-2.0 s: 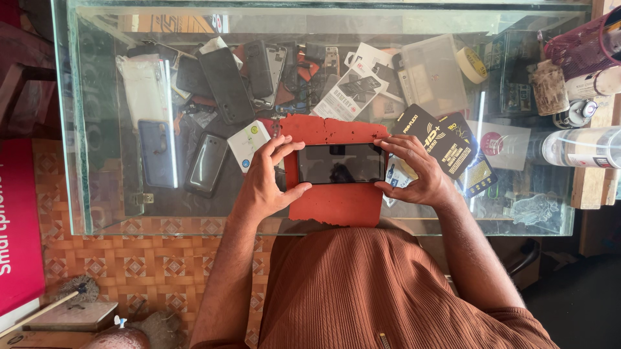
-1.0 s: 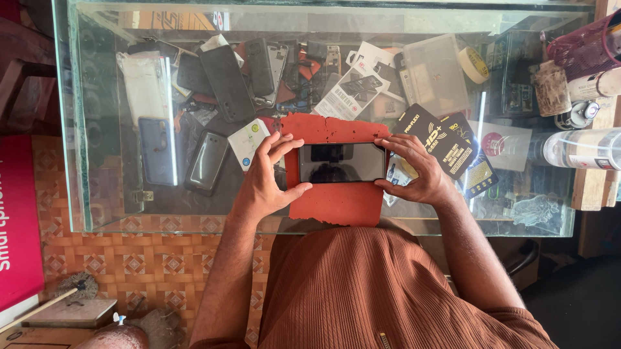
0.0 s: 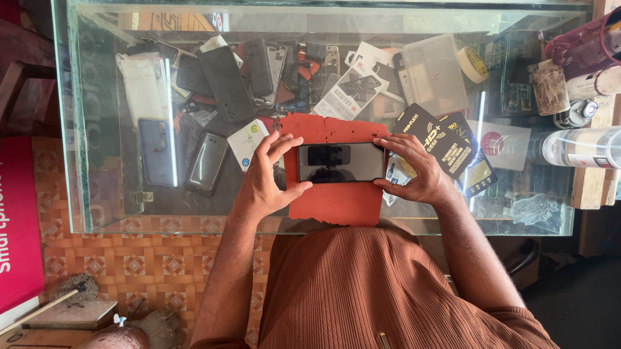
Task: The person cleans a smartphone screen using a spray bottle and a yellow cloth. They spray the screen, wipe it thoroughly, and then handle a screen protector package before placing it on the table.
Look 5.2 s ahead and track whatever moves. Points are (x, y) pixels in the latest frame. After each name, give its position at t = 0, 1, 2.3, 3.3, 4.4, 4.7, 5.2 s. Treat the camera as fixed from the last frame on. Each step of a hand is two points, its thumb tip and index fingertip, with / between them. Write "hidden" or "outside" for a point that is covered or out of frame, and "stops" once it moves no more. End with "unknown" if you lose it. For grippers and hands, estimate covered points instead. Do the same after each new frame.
left hand: (310, 184)/(280, 134) (310, 183)/(285, 136) (310, 185)/(285, 138) (314, 185)/(290, 139) (331, 186)/(315, 134) (335, 186)/(321, 132) (325, 158)/(312, 129)
right hand: (377, 183)/(381, 140) (378, 185)/(380, 144) (377, 185)/(381, 145) (377, 187)/(377, 146) (450, 166)/(450, 121) (455, 175)/(451, 128) (453, 175)/(446, 160)

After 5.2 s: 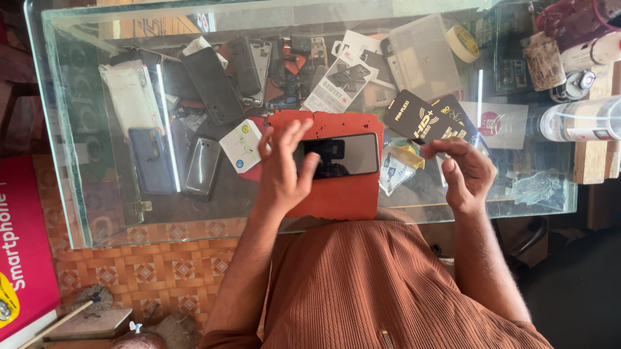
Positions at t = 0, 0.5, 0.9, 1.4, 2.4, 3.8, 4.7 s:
left hand: (313, 155)/(297, 126) (308, 182)/(296, 148) (311, 185)/(296, 163) (316, 175)/(297, 165) (300, 156)/(296, 161) (301, 156)/(296, 161) (342, 197)/(321, 165)
right hand: (444, 160)/(437, 145) (378, 201)/(373, 190) (350, 203)/(337, 182) (355, 199)/(348, 177) (334, 193)/(327, 169) (343, 190)/(339, 167) (365, 202)/(360, 180)

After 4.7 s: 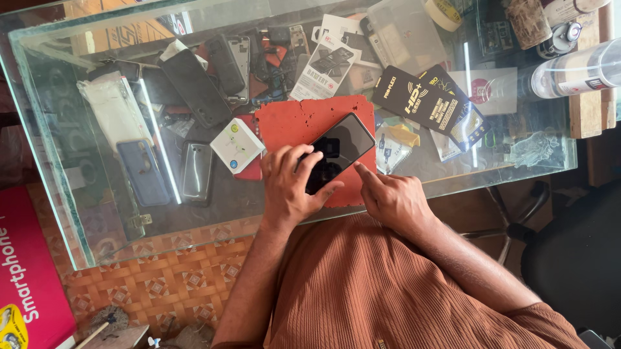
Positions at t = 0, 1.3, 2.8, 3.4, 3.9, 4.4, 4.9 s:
left hand: (344, 183)/(318, 154) (340, 181)/(324, 159) (337, 180)/(325, 155) (338, 181)/(326, 155) (338, 181)/(327, 156) (339, 182)/(300, 137) (310, 175)/(282, 143)
right hand: (367, 185)/(359, 164) (382, 162)/(379, 144) (354, 147)/(350, 125) (357, 145)/(351, 124) (365, 142)/(358, 121) (350, 146)/(345, 126) (365, 171)/(353, 157)

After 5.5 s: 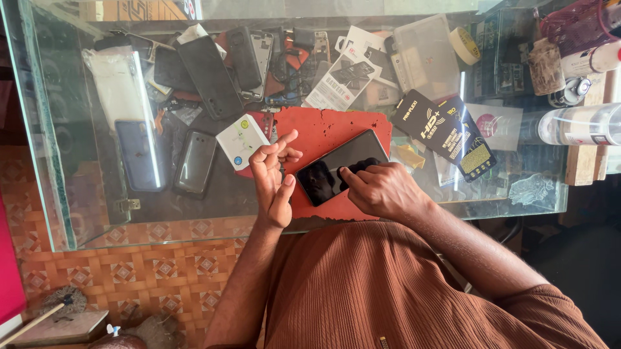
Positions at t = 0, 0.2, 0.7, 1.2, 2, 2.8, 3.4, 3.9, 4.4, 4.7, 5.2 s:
black smartphone: (343, 168) (343, 168) (343, 168) (343, 168) (341, 169) (343, 168) (336, 159) (328, 164) (324, 168) (328, 162) (325, 150)
left hand: (291, 174)/(277, 145) (292, 174)/(281, 145) (290, 174)/(284, 145) (292, 173)/(287, 144) (336, 190)/(322, 158) (353, 193)/(327, 148) (291, 148)/(276, 117) (298, 145)/(288, 115) (319, 137)/(301, 129) (286, 124)/(297, 119) (310, 145)/(320, 133)
right hand: (354, 184)/(347, 170) (349, 187)/(341, 170) (336, 204)/(327, 188) (348, 212)/(339, 196) (374, 165)/(367, 152) (378, 149)/(373, 121) (382, 174)/(373, 169) (366, 201)/(354, 186) (360, 207)/(359, 188) (361, 200)/(354, 188) (419, 147)/(454, 130)

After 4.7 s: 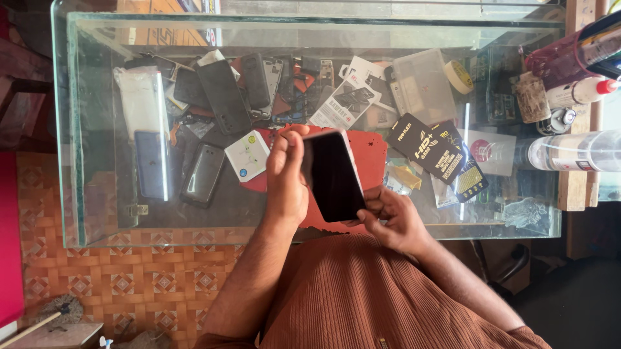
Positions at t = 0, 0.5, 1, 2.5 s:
black smartphone: (332, 176) (330, 166) (326, 169) (336, 140)
black and gold screen protector package: (428, 147) (430, 148) (430, 153) (431, 169)
left hand: (295, 139)/(305, 134) (315, 160)/(325, 149) (309, 164)/(308, 148) (277, 269)/(294, 264)
right hand: (362, 214)/(356, 202) (419, 165)/(452, 151) (418, 172)/(457, 153) (434, 176)/(428, 160)

